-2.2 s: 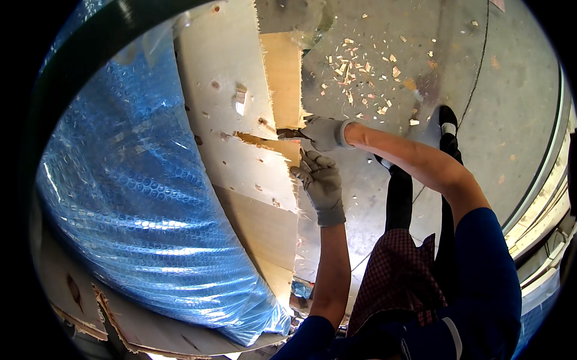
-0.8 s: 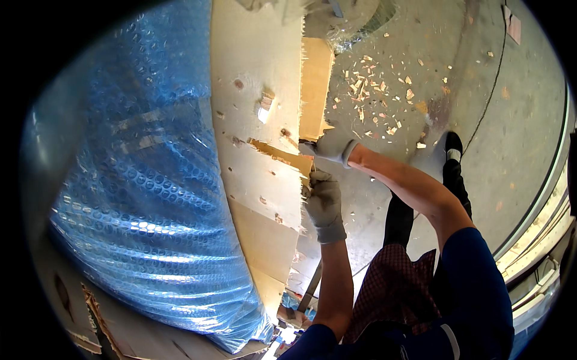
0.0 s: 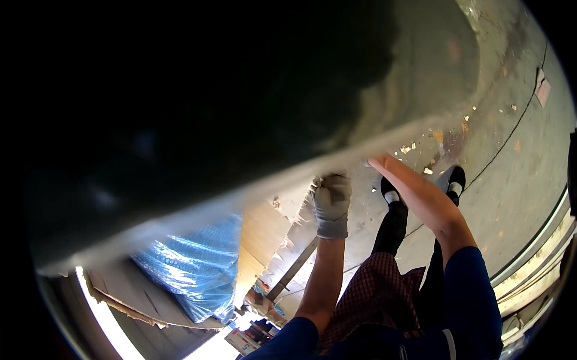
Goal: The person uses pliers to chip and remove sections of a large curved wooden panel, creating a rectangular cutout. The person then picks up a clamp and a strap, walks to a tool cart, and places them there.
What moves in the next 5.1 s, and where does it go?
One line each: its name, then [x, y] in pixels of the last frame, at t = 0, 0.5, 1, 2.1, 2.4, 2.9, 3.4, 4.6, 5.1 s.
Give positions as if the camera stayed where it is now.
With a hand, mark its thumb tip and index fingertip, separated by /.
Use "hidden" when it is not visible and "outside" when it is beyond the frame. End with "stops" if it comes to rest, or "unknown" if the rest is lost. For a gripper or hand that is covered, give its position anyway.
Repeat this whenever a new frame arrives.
black pliers: [328, 136] [327, 140] [329, 134] [339, 123] [341, 130] [330, 136] [346, 141] [366, 201] [361, 159]
left hand: [318, 170]/[319, 174] [312, 174]/[314, 171] [318, 175]/[324, 165] [321, 172]/[327, 161] [322, 169]/[331, 162] [325, 168]/[337, 158] [321, 169]/[330, 156] [314, 173]/[325, 158] [316, 170]/[325, 157]
right hand: [329, 135]/[332, 133] [315, 129]/[315, 125] [338, 160]/[334, 146] [336, 119]/[336, 117] [345, 152]/[348, 149] [344, 150]/[342, 140] [366, 167]/[362, 156] [375, 220]/[385, 210] [381, 185]/[388, 167]

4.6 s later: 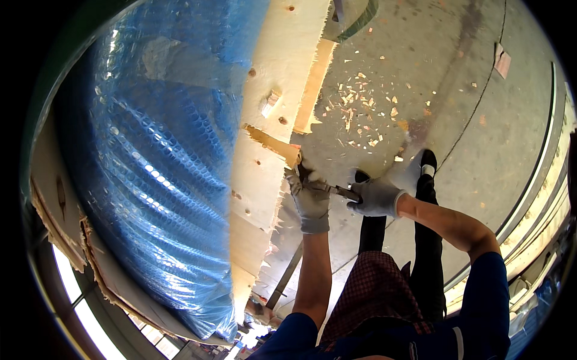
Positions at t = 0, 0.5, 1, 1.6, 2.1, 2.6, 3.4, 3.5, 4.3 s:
black pliers: [342, 192] [330, 153] [313, 141] [304, 138] [312, 138] [314, 143] [317, 153] [316, 150] [293, 140]
left hand: [289, 173]/[297, 158] [291, 170]/[297, 157] [293, 171]/[298, 162] [290, 174]/[293, 163] [286, 170]/[293, 155] [289, 170]/[290, 157] [292, 178]/[290, 168] stops
right hand: [353, 207]/[361, 197] [352, 173]/[355, 157] [328, 158]/[328, 142] [306, 141]/[314, 135] [310, 140]/[319, 137] [306, 121]/[302, 114] [321, 164]/[315, 158] [322, 161]/[314, 152] [311, 146]/[312, 140]

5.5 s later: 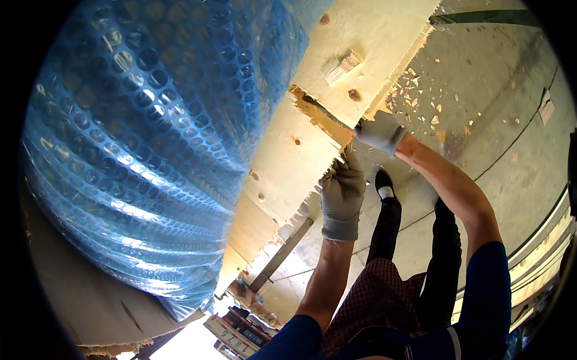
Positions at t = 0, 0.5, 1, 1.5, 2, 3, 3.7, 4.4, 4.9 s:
black pliers: [334, 118] [336, 116] [344, 117] [350, 122] [355, 128] [324, 127] [432, 208] [341, 119] [334, 111]
left hand: [328, 157]/[334, 150] [328, 164]/[333, 155] [327, 161]/[333, 156] [330, 162]/[332, 161] [329, 166]/[334, 160] [319, 170]/[328, 169] [305, 182]/[310, 170] [317, 152]/[330, 144] [336, 141]/[346, 130]
right hand: [349, 118]/[346, 112] [337, 141]/[329, 136] [362, 147]/[364, 137] [354, 97]/[352, 87] [361, 138]/[363, 132] [330, 144]/[327, 130] [425, 220]/[425, 218] [369, 153]/[374, 140] [354, 143]/[365, 134]

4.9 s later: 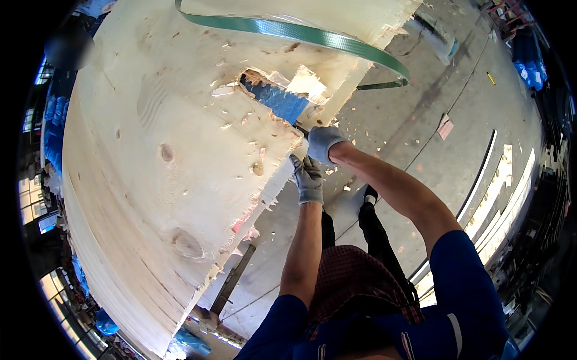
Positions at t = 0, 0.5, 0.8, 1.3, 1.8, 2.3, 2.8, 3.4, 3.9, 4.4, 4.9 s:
black pliers: [305, 131] [311, 132] [314, 117] [357, 184] [481, 79] outside hidden hidden hidden hidden hidden
green plastic strap: [302, 33] [302, 33] [302, 33] [302, 33] [302, 33] [302, 33] [302, 33] [198, 56] [164, 154] [147, 171] [140, 187]
left hand: [292, 158]/[298, 152] [296, 157]/[299, 151] [297, 156]/[299, 148] [292, 160]/[297, 156] [286, 167]/[294, 169] [340, 229]/[333, 221] [341, 248]/[333, 233] outside outside outside [437, 8]/[431, 24]
right hand: [314, 147]/[317, 144] [318, 149]/[324, 152] [321, 129]/[324, 126] [354, 187]/[351, 192] [473, 99]/[471, 94] outside outside outside outside unknown

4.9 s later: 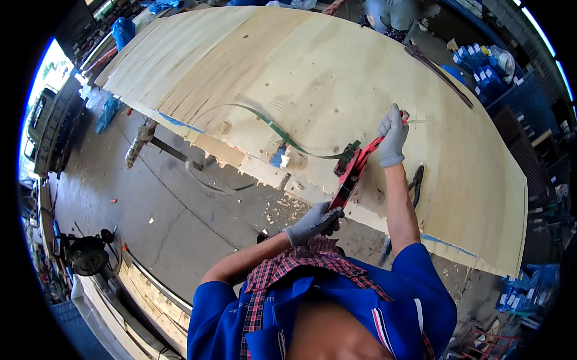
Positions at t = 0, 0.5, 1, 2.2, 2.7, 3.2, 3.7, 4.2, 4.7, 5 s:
red strap tensioner clamp: [353, 168] [344, 171] [316, 193] [242, 206] [282, 174] [304, 168] [308, 191] [338, 187] [316, 214] [334, 217]
green plastic strap: [248, 109] [235, 113] [208, 101] [193, 126] [214, 173] [221, 132] [239, 114] [282, 112] [223, 166] [152, 194]
left hand: [341, 205]/[340, 211] [329, 170]/[325, 159] [295, 161]/[303, 155] [237, 199]/[238, 197] [294, 215]/[288, 185] [305, 202]/[300, 212] [306, 206]/[306, 214] [288, 184]/[284, 173] [280, 204]/[275, 193] [145, 119]/[148, 130]
right hand: [394, 105]/[395, 124] [381, 134]/[385, 152] [404, 139]/[400, 163] [305, 187]/[310, 208] [306, 154]/[307, 170] [333, 108]/[336, 125] [280, 148]/[300, 159] [336, 151]/[343, 169] [341, 189]/[346, 202] [382, 171]/[384, 183]

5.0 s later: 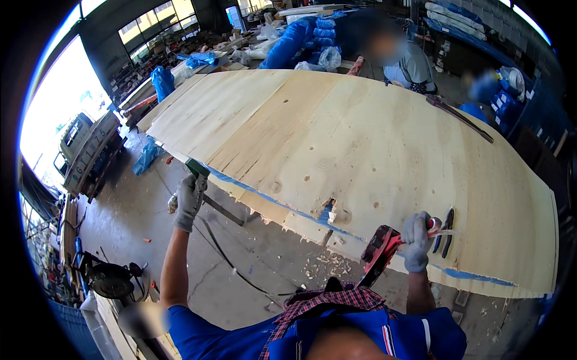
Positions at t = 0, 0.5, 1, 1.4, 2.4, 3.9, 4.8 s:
red strap tensioner clamp: [381, 249] [400, 200] [375, 221] [263, 235] [378, 219] [390, 198] [390, 198]
green plastic strap: [213, 237] [232, 323] [263, 341] hidden hidden [185, 355] hidden
left hand: [205, 171]/[207, 182] [243, 289]/[242, 285] outside [223, 283]/[227, 278] [376, 247]/[375, 255] [214, 300]/[217, 297] [164, 283]/[169, 286]
right hand: [416, 216]/[417, 226] [425, 152]/[427, 167] [410, 154]/[412, 177] [284, 176]/[294, 197] [544, 152]/[535, 152] [196, 304]/[198, 302] [167, 257]/[172, 255]

